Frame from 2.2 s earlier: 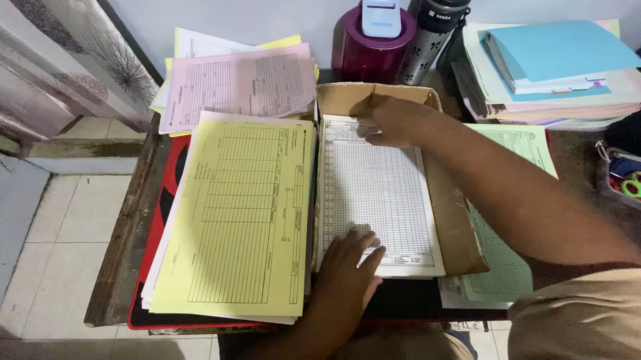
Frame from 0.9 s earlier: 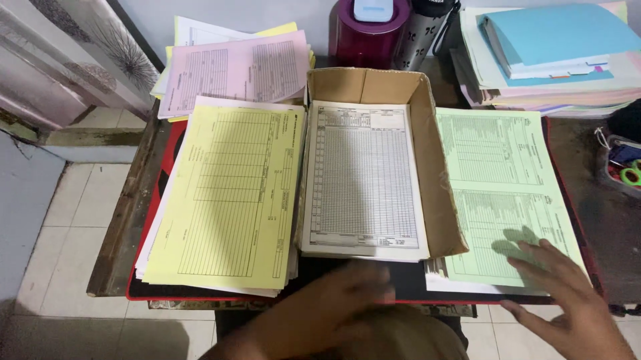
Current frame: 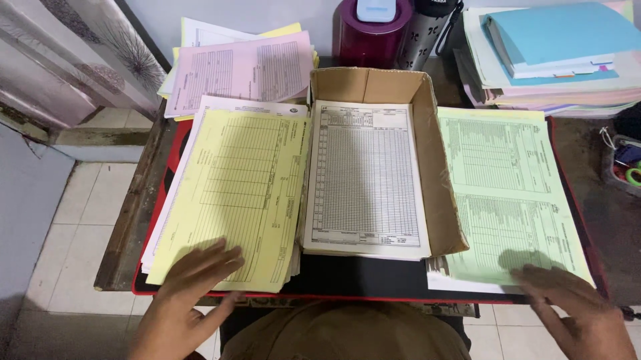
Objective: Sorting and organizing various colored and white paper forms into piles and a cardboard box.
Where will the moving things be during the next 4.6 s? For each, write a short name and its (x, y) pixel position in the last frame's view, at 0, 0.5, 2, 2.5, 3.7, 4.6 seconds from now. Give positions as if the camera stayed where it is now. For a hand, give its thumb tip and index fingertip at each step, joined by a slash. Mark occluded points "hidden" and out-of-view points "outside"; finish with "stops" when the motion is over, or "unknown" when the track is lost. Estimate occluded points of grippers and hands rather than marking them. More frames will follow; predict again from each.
green printed form: (507, 193) (508, 192) (360, 183) (361, 176) (315, 140) hidden
yellow lined table form: (237, 195) (238, 188) (232, 165) (251, 161) (383, 189) (361, 177)
left hand: (239, 298)/(243, 257) (219, 276)/(228, 251) (173, 242)/(183, 225) (195, 236)/(204, 219) (364, 286)/(380, 265) (360, 256)/(364, 231)
right hand: (532, 299)/(518, 278) (531, 288)/(522, 262) (343, 266)/(341, 236) (346, 265)/(340, 239) (512, 301)/(511, 262) (526, 292)/(515, 271)

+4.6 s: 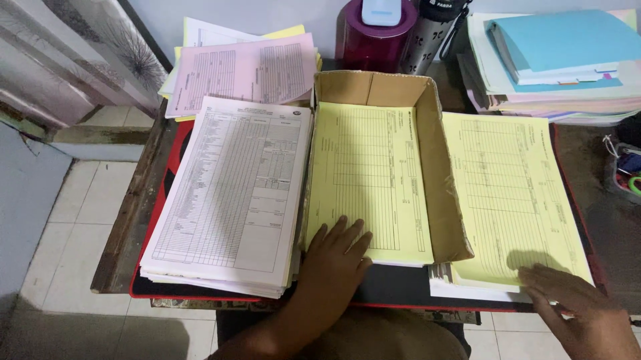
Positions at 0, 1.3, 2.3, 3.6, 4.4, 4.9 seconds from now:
yellow lined table form: (508, 195) (514, 196) (508, 188) (369, 185) (370, 182) (371, 110)
white checklist grid form: (235, 187) (236, 192) (233, 187) (237, 183) (276, 180) (385, 191)
left hand: (366, 260)/(369, 236) (232, 297)/(243, 273) (239, 279)/(241, 260) (222, 260)/(225, 253) (233, 287)/(247, 265) (398, 285)/(403, 277)
right hand: (532, 299)/(521, 277) (567, 282)/(571, 288) (596, 269)/(586, 251) (355, 274)/(353, 251) (370, 276)/(359, 268) (395, 327)/(406, 338)

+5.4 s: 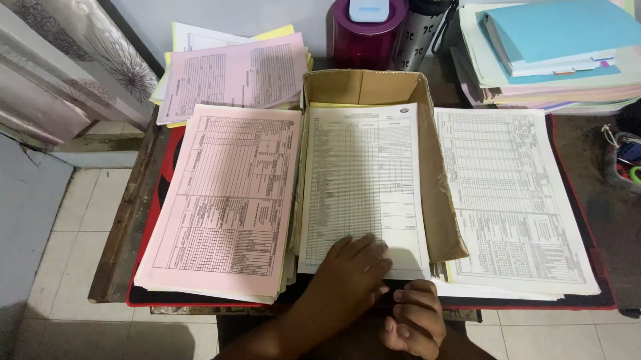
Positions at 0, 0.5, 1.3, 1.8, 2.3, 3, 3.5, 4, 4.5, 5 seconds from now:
left hand: (376, 284)/(386, 265) (366, 281)/(372, 256) (360, 274)/(373, 258) (358, 263)/(364, 244) (363, 340)/(379, 316) (231, 300)/(223, 265) (203, 287)/(213, 270) (212, 288)/(208, 275) (214, 292)/(203, 268) (210, 293)/(207, 271)
right hand: (389, 321)/(401, 329) (387, 317)/(398, 320) (389, 316)/(394, 315) (388, 316)/(393, 314) (399, 333)/(403, 325) (502, 299)/(499, 258) (541, 291)/(520, 267) (535, 291)/(524, 276) (533, 286)/(521, 272) (519, 293)/(517, 290)

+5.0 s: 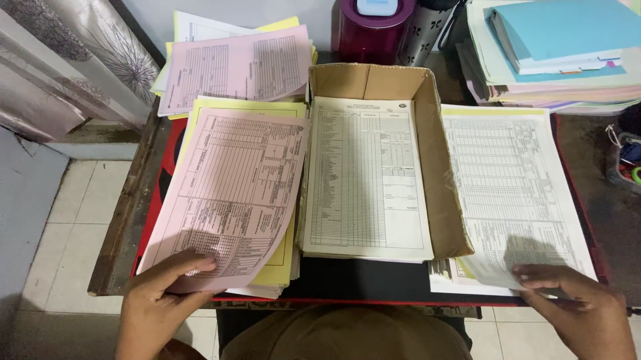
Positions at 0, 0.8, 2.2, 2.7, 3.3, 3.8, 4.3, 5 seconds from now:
pink printed form: (232, 194) (233, 185) (235, 191) (370, 188) (322, 192) (363, 107) stops
white densely printed form: (513, 197) (513, 194) (570, 189) (517, 193) (404, 200) (377, 200) (374, 193) (367, 191)
left hand: (214, 287)/(212, 265) (200, 274)/(199, 261) (222, 282)/(201, 261) (387, 275)/(397, 263) (360, 268)/(383, 237) (368, 270)/(375, 233) (384, 317)/(382, 267) (368, 297)/(369, 257)
right hand: (523, 292)/(520, 288) (537, 282)/(538, 262) (623, 275)/(614, 267) unknown

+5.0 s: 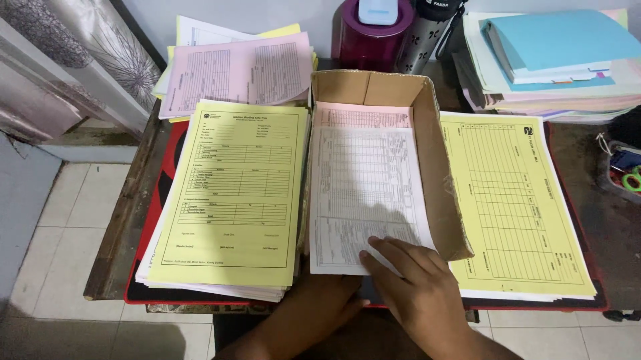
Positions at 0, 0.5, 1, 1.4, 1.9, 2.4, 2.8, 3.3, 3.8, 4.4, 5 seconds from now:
white densely printed form: (368, 198) (366, 208) (366, 181) (367, 181) (367, 181) (367, 181) (367, 181) (367, 181) (367, 181) hidden hidden
yellow table form with black logo: (509, 200) (509, 200) (509, 200) (509, 200) (509, 204) (512, 208) (516, 208) (521, 206) (380, 196) (367, 183) (366, 180)
left hand: (366, 304)/(368, 264) (368, 262)/(360, 258) outside/(293, 340) (230, 282)/(228, 259) (242, 305)/(234, 257) (218, 288)/(223, 272) (227, 289)/(224, 274) (237, 280)/(237, 256) stops
right hand: (375, 272)/(363, 255) (363, 306)/(346, 277) (371, 268)/(364, 235) (482, 296)/(475, 293) (504, 305)/(500, 264) (540, 295)/(530, 282) (560, 303)/(547, 298) (588, 298)/(569, 278) (368, 279)/(354, 260) (362, 267)/(356, 233) (416, 319)/(407, 293)

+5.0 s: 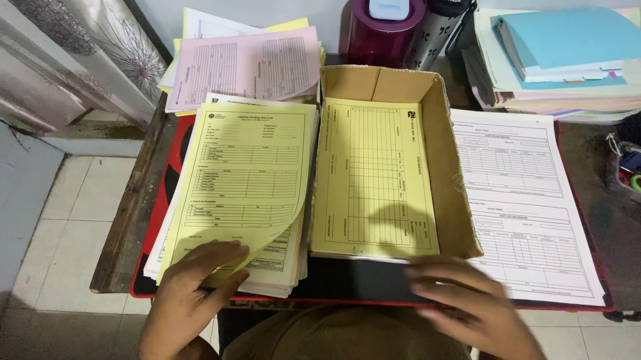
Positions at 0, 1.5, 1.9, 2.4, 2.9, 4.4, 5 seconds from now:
yellow report form with round logo: (238, 186) (239, 185) (240, 185) (238, 183) (237, 182) (293, 173) (375, 185)
white two-section form: (519, 203) (519, 201) (519, 202) (518, 192) (501, 186) (366, 173) (322, 125)
left hand: (243, 275)/(246, 250) (239, 278)/(242, 250) (239, 276)/(242, 251) (238, 272)/(240, 246) (234, 259)/(238, 251) (303, 271)/(307, 254) (375, 267)/(394, 257)
right hand: (421, 313)/(411, 288) (537, 298)/(531, 293) (531, 297)/(528, 277) (580, 274)/(564, 257) (554, 269)/(545, 236) (329, 256)/(336, 210) (460, 350)/(447, 320)

